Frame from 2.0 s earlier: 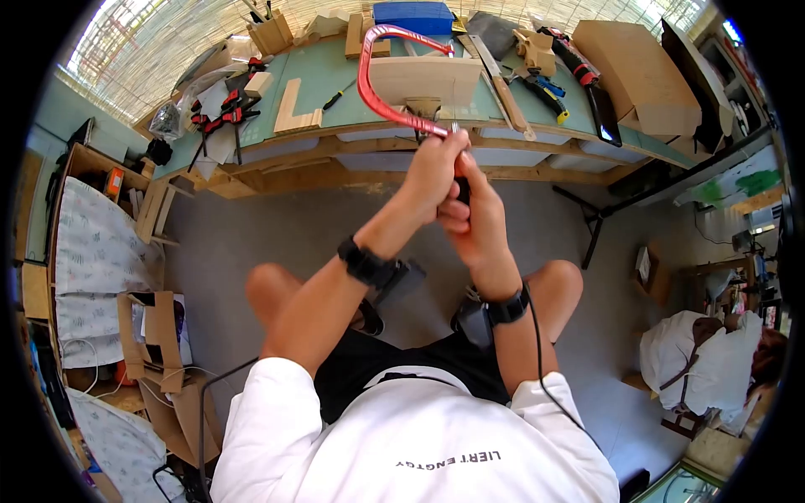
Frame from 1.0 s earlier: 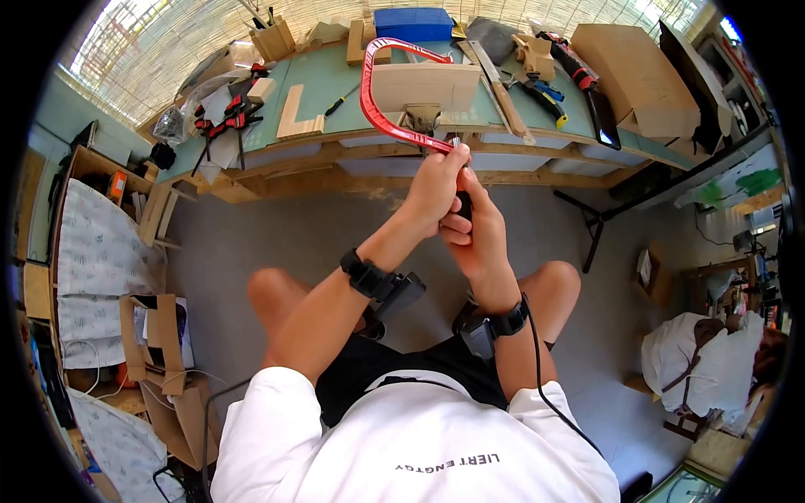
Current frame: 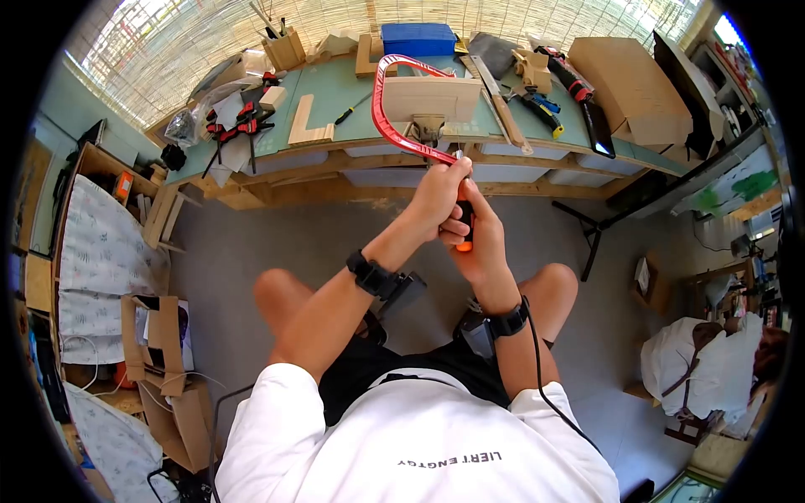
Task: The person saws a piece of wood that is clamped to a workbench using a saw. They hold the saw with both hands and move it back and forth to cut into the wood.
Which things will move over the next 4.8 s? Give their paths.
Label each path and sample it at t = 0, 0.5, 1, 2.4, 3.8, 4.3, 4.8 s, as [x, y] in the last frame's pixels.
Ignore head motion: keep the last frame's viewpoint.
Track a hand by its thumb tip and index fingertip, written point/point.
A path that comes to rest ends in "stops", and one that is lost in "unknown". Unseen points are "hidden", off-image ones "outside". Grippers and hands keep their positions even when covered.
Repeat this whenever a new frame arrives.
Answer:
red coping saw: [419, 148] [417, 155] [417, 142] [420, 116] [422, 134] [421, 139] [422, 116]
left hand: [464, 154]/[467, 176] [465, 160]/[476, 188] [461, 148]/[470, 158] [463, 131]/[470, 148] [466, 144]/[470, 161] [464, 145]/[471, 164] [463, 128]/[469, 147]
right hand: [472, 178]/[460, 185] [469, 185]/[458, 188] [468, 167]/[465, 177] [470, 148]/[462, 158] [471, 166]/[464, 178] [469, 170]/[460, 182] [469, 145]/[459, 153]

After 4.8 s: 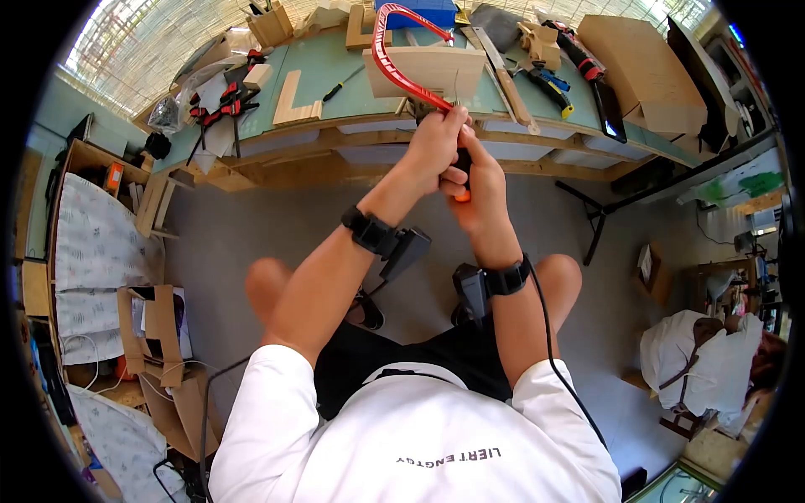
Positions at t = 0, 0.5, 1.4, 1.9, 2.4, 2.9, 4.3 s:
red coping saw: [416, 91] [416, 120] [416, 121] [418, 103] [422, 97] [423, 111] [470, 106]
left hand: [465, 105]/[471, 127] [465, 125]/[472, 144] [466, 129]/[472, 151] [464, 118]/[470, 142] [467, 112]/[472, 136] [467, 126]/[468, 150] [466, 138]/[469, 149]
right hand: [471, 125]/[459, 133] [472, 151]/[463, 165] [473, 156]/[459, 167] [473, 141]/[460, 149] [475, 133]/[463, 140] [473, 149]/[460, 157] [470, 152]/[459, 163]

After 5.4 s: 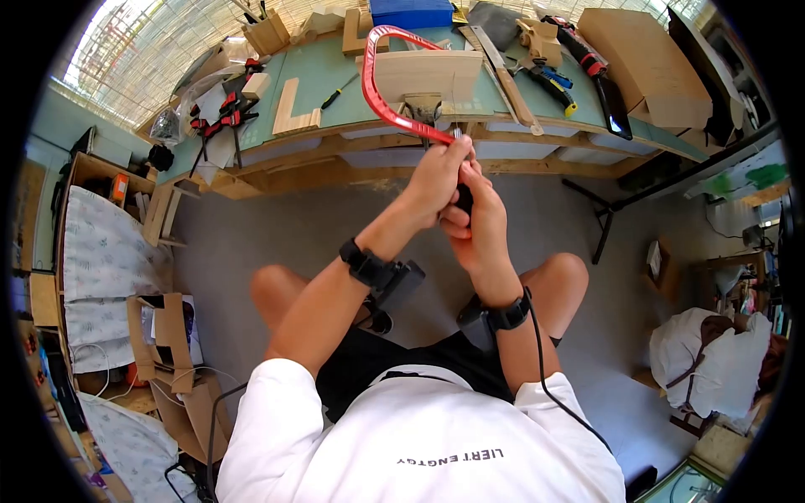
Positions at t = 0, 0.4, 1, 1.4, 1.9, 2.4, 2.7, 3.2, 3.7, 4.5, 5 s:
red coping saw: [414, 127] [415, 100] [415, 95] [418, 121] [418, 96] [422, 127] [422, 129] [417, 99] [417, 129] [419, 108] [422, 114]
left hand: [464, 131]/[473, 157] [465, 114]/[474, 138] [464, 113]/[470, 139] [468, 134]/[473, 161] [463, 114]/[471, 141] [469, 140]/[474, 165] [469, 139]/[472, 167] [464, 124]/[472, 151] [468, 139]/[473, 164] [459, 116]/[473, 142] [463, 136]/[474, 162]
right hand: [469, 159]/[463, 159] [469, 135]/[464, 132] [466, 141]/[462, 132] [474, 164]/[467, 163] [470, 145]/[461, 139] [473, 169]/[465, 167] [471, 165]/[464, 164] [469, 148]/[461, 146] [470, 168]/[466, 163] [465, 142]/[459, 152] [466, 163]/[457, 164]

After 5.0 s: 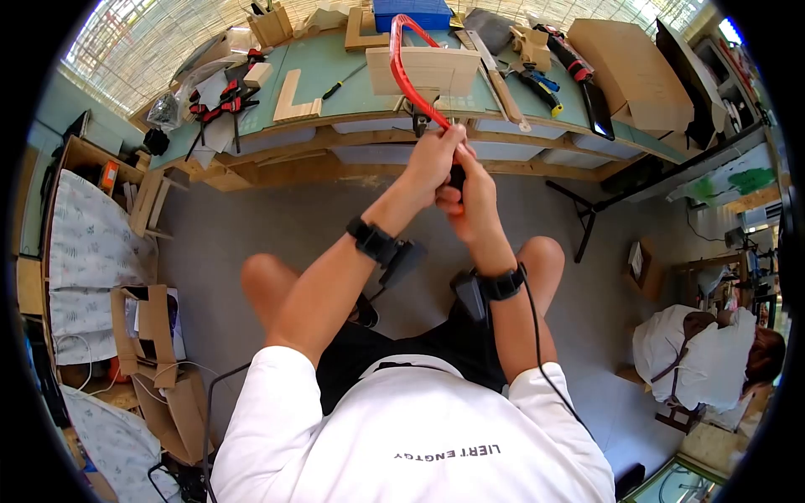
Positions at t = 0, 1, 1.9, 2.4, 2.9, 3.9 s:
right hand: [463, 152]/[454, 153] [460, 150]/[453, 151] [461, 143]/[451, 148] [464, 136]/[453, 149] [463, 156]/[453, 171] [463, 146]/[453, 159]

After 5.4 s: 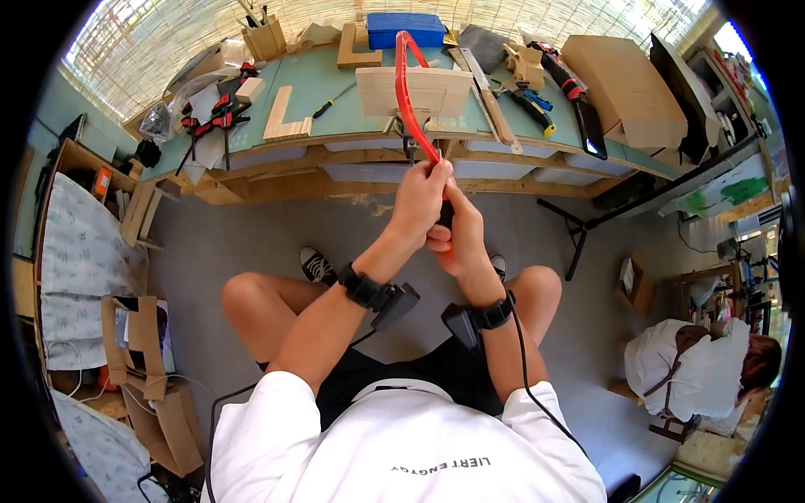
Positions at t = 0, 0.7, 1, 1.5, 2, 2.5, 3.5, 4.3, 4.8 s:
red coping saw: [418, 135] [483, 153] [486, 145] [476, 128] [482, 154] [480, 148] [479, 157] [477, 140] [480, 161]
left hand: [447, 156]/[453, 174] [464, 164]/[455, 175] [445, 157]/[456, 173] [439, 137]/[450, 160] [437, 150]/[449, 170] [440, 153]/[449, 175] [437, 155]/[445, 176] [437, 145]/[445, 167] [440, 161]/[449, 182]
right hand: [451, 173]/[439, 189] [461, 186]/[446, 195] [450, 182]/[440, 195] [445, 159]/[439, 163] [447, 173]/[438, 181] [446, 172]/[439, 183] [443, 178]/[435, 192] [444, 160]/[434, 167] [444, 177]/[435, 186]

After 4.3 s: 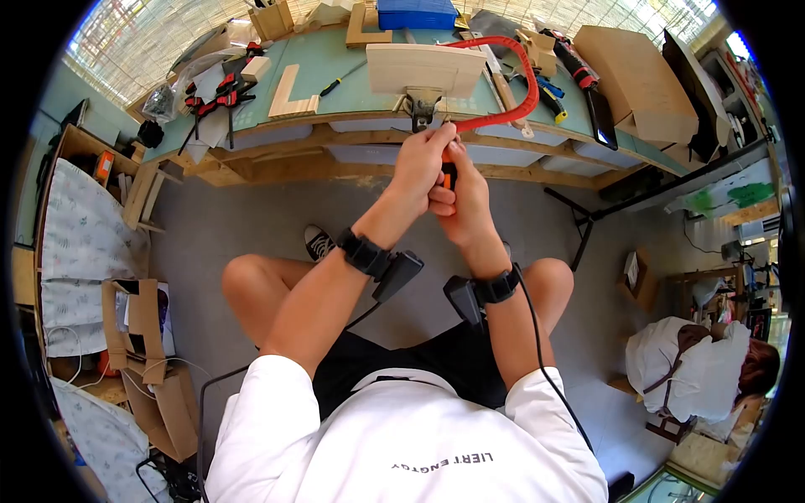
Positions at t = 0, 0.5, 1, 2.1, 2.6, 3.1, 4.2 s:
red coping saw: [491, 119] [493, 140] [489, 114] [490, 136] [486, 124] [486, 131] [486, 122]
left hand: [449, 123]/[457, 146] [451, 139]/[460, 161] [448, 123]/[458, 148] [443, 139]/[452, 167] [444, 125]/[454, 153] stops
right hand: [456, 138]/[445, 144] [456, 155]/[446, 164] [454, 133]/[444, 148] [450, 153]/[439, 168] [447, 143]/[435, 157] [446, 153]/[437, 163] [450, 146]/[444, 158]

